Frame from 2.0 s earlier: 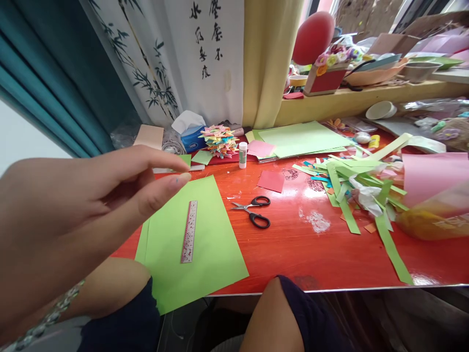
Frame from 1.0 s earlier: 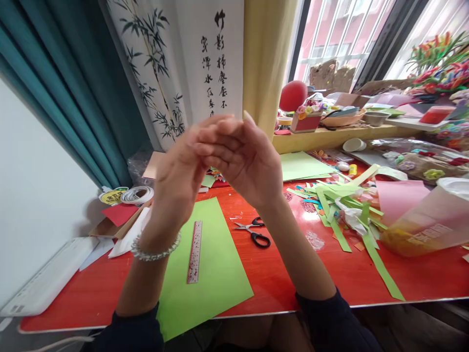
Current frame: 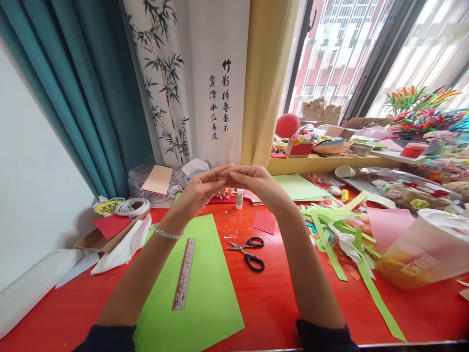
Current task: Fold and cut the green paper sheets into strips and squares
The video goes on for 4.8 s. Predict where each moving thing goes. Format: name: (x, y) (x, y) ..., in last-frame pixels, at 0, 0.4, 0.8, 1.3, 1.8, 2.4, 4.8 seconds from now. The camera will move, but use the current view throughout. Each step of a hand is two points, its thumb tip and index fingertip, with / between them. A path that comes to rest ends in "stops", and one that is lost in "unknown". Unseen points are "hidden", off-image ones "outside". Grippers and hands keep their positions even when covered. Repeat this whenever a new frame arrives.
pink patterned ruler: (185, 274) (185, 274) (185, 274) (185, 274) (185, 274) (185, 274) (303, 264)
large green paper sheet: (194, 284) (194, 284) (194, 284) (194, 284) (194, 284) (194, 284) (186, 265)
left hand: (224, 181)/(231, 164) (189, 159)/(210, 181) (183, 163)/(206, 185) (178, 164)/(198, 192) (197, 180)/(220, 140) (239, 192)/(254, 163) (189, 217)/(181, 213)
right hand: (232, 170)/(224, 173) (255, 159)/(260, 184) (255, 162)/(261, 190) (260, 164)/(267, 198) (235, 158)/(186, 173) (219, 200)/(213, 185) (300, 314)/(293, 272)

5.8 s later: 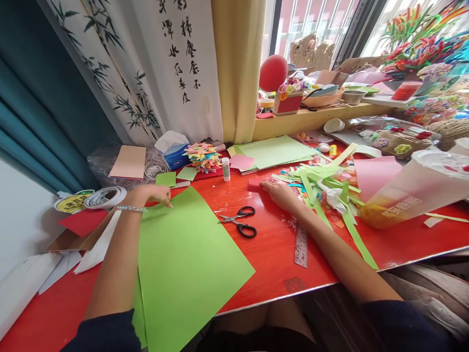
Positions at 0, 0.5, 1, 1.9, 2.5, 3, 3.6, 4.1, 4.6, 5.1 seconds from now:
small red paper square: (256, 185) (257, 183) (273, 159) (264, 164) stops
stack of small green paper squares: (166, 179) (166, 179) (166, 179) (169, 181) (161, 176) (232, 174) (244, 175) stops
large green paper sheet: (189, 256) (190, 263) (190, 264) (193, 270) stops
left hand: (172, 206)/(167, 200) (181, 201)/(175, 199) (180, 200)/(177, 201) (178, 186)/(168, 182) (164, 183)/(165, 180) (233, 173)/(231, 166) (231, 168)/(230, 170) (237, 173)/(237, 174) (239, 177)/(226, 182) (239, 177)/(236, 169)
right hand: (268, 188)/(261, 184) (270, 188)/(263, 184) (283, 164)/(279, 157) (222, 215)/(221, 216) (223, 218)/(222, 219) (238, 184)/(235, 188) (253, 178)/(249, 180) (257, 176)/(254, 175) (255, 178)/(255, 181) (256, 177)/(258, 182)

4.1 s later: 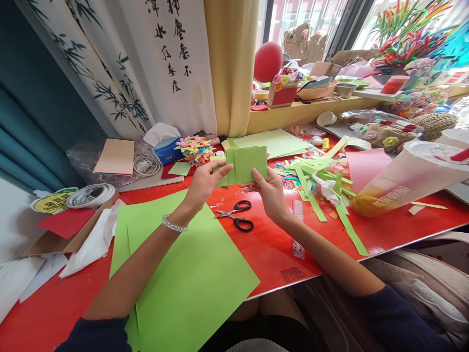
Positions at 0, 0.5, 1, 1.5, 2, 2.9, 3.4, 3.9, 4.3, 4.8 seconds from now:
black-handled scissors: (236, 214) (236, 214) (236, 214) (236, 214) (236, 214) (236, 214) (236, 214) (234, 214) (260, 203) (282, 189)
stack of small green paper squares: (243, 164) (241, 165) (241, 166) (239, 169) (233, 184) (232, 185) (192, 183) (154, 181) stops
large green paper sheet: (189, 266) (189, 266) (189, 266) (189, 266) (189, 266) (189, 266) (189, 266) (189, 266) (181, 257) (172, 261)
left hand: (233, 166)/(233, 167) (236, 170)/(221, 176) (236, 170)/(232, 163) (236, 170)/(232, 159) (230, 191)/(228, 178) (233, 189)/(228, 186) unknown
right hand: (254, 169)/(250, 168) (252, 171)/(251, 174) (253, 170)/(255, 175) (250, 172)/(244, 172) (240, 187)/(241, 189) (243, 187)/(242, 188) (238, 190)/(233, 187) (225, 265)/(218, 235) (249, 231)/(246, 208) (238, 303)/(229, 247)

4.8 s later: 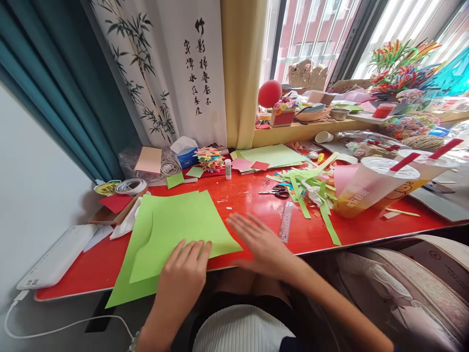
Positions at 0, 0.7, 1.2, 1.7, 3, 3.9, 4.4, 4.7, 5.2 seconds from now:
large green paper sheet: (188, 231) (232, 217) (232, 207) (231, 209) stops
left hand: (200, 256)/(212, 244) (203, 237)/(211, 239) (234, 195)/(231, 200) (234, 198)/(242, 196) stops
right hand: (232, 258)/(229, 220) (259, 260)/(251, 245) (263, 247)/(264, 224) (254, 238)/(247, 224) (258, 234)/(247, 224) (260, 235)/(244, 227) (247, 262)/(246, 228) (256, 281)/(254, 235) (269, 264)/(268, 234)

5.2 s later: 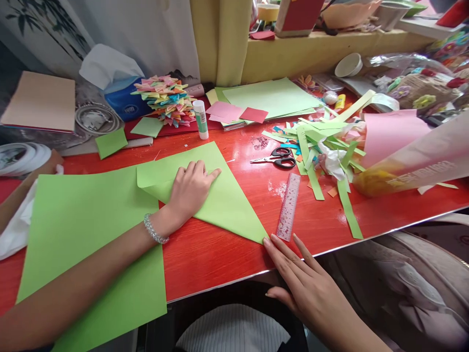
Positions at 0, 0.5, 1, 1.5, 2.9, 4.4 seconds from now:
pink patterned ruler: (288, 206) (288, 206) (288, 206) (288, 206) (294, 233) (310, 247)
large green paper sheet: (207, 193) (203, 193) (200, 195) (199, 195) (158, 244) (176, 198)
left hand: (207, 174)/(218, 167) (259, 286)/(253, 234) (162, 214)/(155, 185) (201, 246)/(207, 214) (132, 208)/(141, 218) (159, 236)/(173, 206)
right hand: (265, 287)/(265, 243) (270, 273)/(264, 244) (269, 275)/(265, 246) (265, 274)/(264, 249) (291, 266)/(281, 255) (313, 263)/(291, 251)

